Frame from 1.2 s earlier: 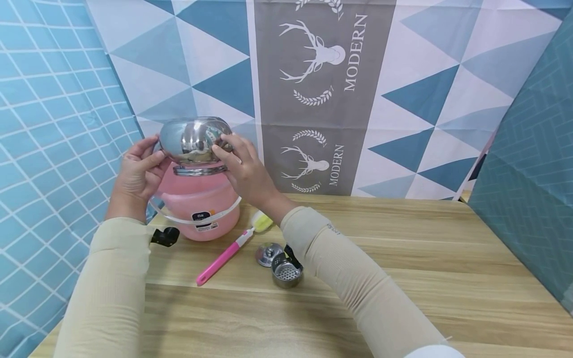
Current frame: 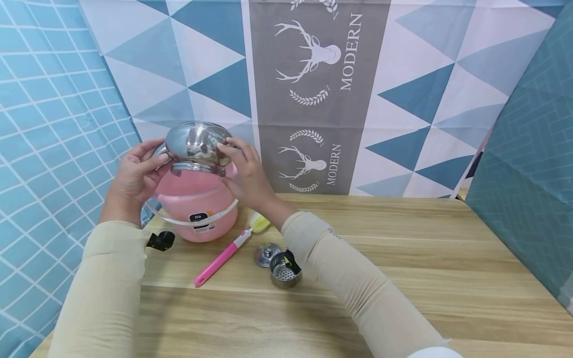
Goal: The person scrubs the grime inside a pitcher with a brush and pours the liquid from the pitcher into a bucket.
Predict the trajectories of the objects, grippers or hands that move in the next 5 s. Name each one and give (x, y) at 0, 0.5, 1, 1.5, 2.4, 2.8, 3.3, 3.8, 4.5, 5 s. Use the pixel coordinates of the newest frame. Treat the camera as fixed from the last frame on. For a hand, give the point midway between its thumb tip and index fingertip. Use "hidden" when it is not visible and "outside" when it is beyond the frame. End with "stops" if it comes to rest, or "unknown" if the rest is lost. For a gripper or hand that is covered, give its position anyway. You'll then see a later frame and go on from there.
stainless steel pitcher: (198, 147) (205, 145) (215, 149) (223, 155) (269, 180) (293, 191) (309, 206) (324, 223) (329, 236) (327, 236)
left hand: (157, 148) (161, 148) (173, 148) (184, 145) (240, 169) (265, 177) (282, 191) (300, 208) (308, 219) (305, 219)
right hand: (212, 161) (217, 157) (226, 150) (238, 147) (285, 167) (309, 178) (326, 191) (338, 208) (345, 221) (341, 221)

